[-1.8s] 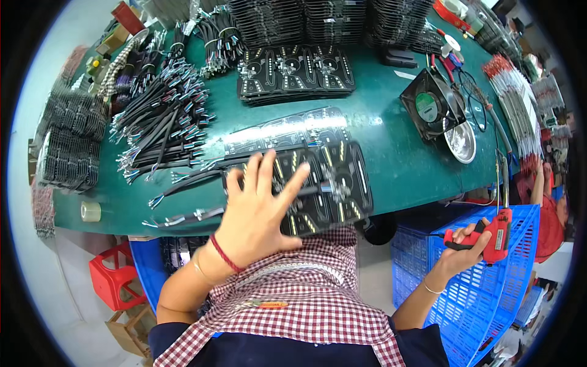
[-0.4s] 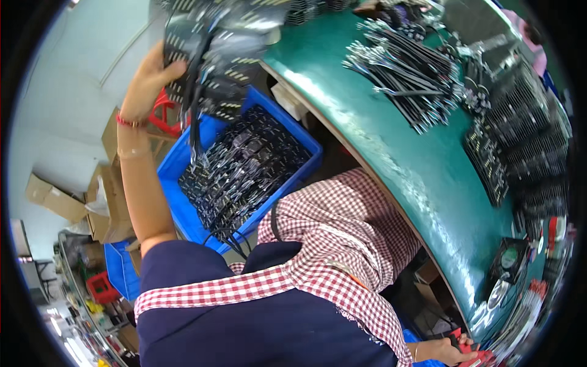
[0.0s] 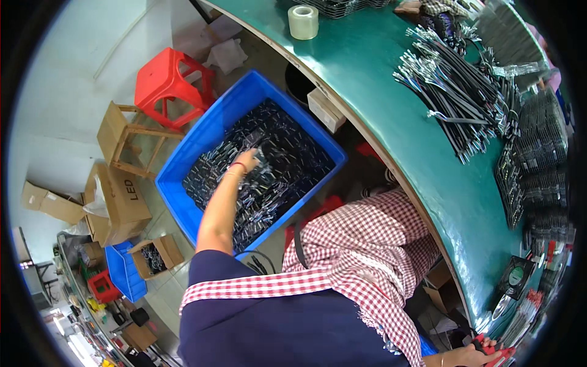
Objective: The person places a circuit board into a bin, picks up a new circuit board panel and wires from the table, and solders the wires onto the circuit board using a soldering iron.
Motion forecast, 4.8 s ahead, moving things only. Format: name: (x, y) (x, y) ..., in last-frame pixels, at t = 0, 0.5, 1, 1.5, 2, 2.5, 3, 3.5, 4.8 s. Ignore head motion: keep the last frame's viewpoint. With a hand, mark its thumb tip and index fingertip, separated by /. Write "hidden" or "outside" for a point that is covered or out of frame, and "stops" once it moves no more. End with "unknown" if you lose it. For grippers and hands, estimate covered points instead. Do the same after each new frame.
red soldering gun: (495, 353) (498, 355) (492, 366) (480, 354) (464, 362) (466, 361) (467, 363) outside (506, 281)
black circuit board panels with wires: (257, 161) (263, 165) (279, 153) hidden hidden hidden hidden hidden hidden
black circuit board panel: (510, 186) (510, 186) (510, 186) (510, 186) (510, 186) (515, 194) (522, 199) (480, 233) (467, 256)
black circuit board panel: hidden hidden hidden hidden hidden hidden hidden (503, 230) (490, 219)
left hand: (258, 162)/(256, 152) (287, 177)/(274, 150) (299, 166)/(292, 145) (491, 198)/(505, 170) (486, 188)/(509, 166) (489, 182)/(504, 168) (496, 190)/(506, 183) (437, 228)/(458, 221) (440, 245)/(466, 221)
right hand: (502, 352)/(499, 344) (506, 353)/(501, 345) (496, 359)/(499, 350) (481, 345)/(482, 340) (466, 355)/(467, 350) (468, 353)/(470, 348) (469, 355)/(471, 350) (471, 361)/(473, 353) (499, 290)/(498, 270)

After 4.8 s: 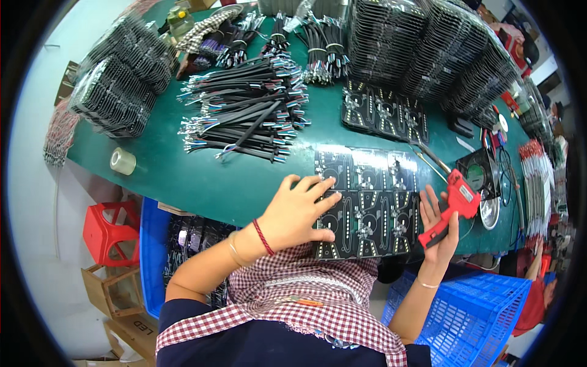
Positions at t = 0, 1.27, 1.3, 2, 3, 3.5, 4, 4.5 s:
red soldering gun: (460, 195) (496, 228) (497, 230) (452, 235) (389, 233) (381, 240) (382, 241) (388, 243)
black cable with colored wire ends: (252, 128) (223, 69) (217, 56) (262, 179) (263, 182) stops
left hand: (328, 236)/(339, 195) (225, 76)/(231, 66) (215, 66)/(223, 54) (296, 185)/(314, 179) stops
right hand: (457, 212)/(441, 192) (489, 248)/(481, 222) (489, 250)/(482, 225) (450, 262)/(430, 233) (376, 251)/(374, 240) (363, 258)/(366, 250) (364, 259)/(368, 247) (371, 261)/(373, 247)

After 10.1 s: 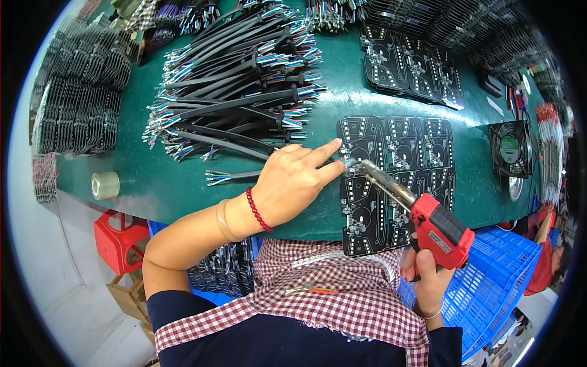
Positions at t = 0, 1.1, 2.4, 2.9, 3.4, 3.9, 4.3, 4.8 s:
red soldering gun: (435, 223) (440, 217) (435, 232) (457, 228) (464, 249) (478, 241) (470, 223) (452, 218)
black cable with colored wire ends: hidden hidden hidden (234, 140) (267, 210) (308, 179) (311, 152) (312, 157)
left hand: (323, 173)/(338, 167) (326, 174)/(337, 166) (324, 174)/(339, 166) (244, 145)/(245, 137) (316, 227)/(344, 221) (363, 184)/(391, 173) (364, 161)/(387, 153) (360, 164)/(384, 157)
right hand: (420, 249)/(414, 237) (435, 242)/(421, 228) (420, 257)/(413, 236) (443, 253)/(433, 229) (455, 273)/(443, 248) (466, 262)/(458, 233) (465, 246)/(453, 225) (446, 239)/(437, 223)

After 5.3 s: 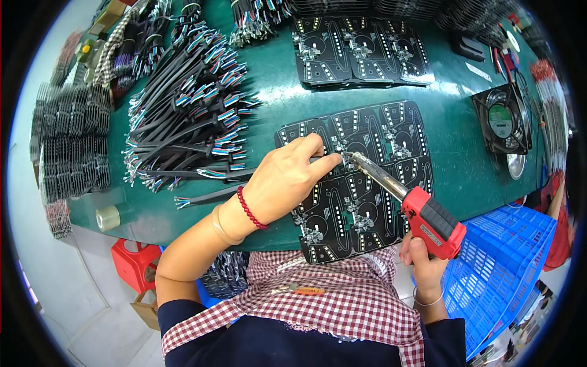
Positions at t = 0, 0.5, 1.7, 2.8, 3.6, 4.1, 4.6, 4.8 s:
red soldering gun: (427, 216) (440, 215) (437, 218) (434, 217) (434, 217) (441, 217) (437, 214) (437, 213)
right hand: (412, 239)/(413, 225) (424, 241)/(422, 222) (422, 241)/(420, 226) (421, 241)/(418, 225) (419, 239)/(416, 227) (431, 242)/(426, 224) (423, 239)/(420, 230) (423, 238)/(421, 231)

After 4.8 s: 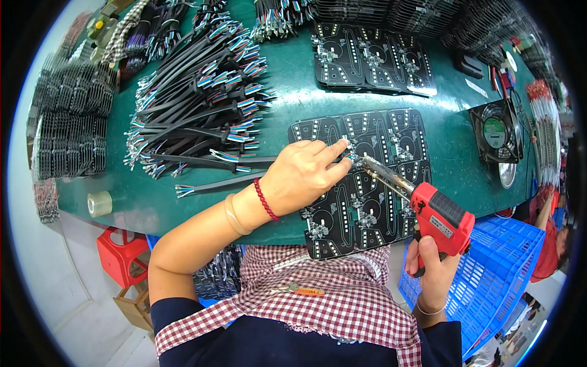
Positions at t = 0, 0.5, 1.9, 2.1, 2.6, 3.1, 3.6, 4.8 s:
red soldering gun: (437, 213) (456, 215) (480, 218) (469, 212) (452, 209) (449, 211) (455, 210) (454, 211)
black cable with colored wire ends: (272, 160) (272, 160) (304, 152) stops
left hand: (330, 171)/(345, 163) (330, 172)/(345, 162) (373, 156)/(387, 149) (366, 159)/(387, 152) stops
right hand: (424, 235)/(421, 230) (446, 236)/(436, 222) (470, 237)/(464, 222) (461, 230)/(452, 217) (443, 228)/(439, 220) (440, 230)/(437, 228) (443, 228)/(444, 219) (443, 229)/(440, 223)

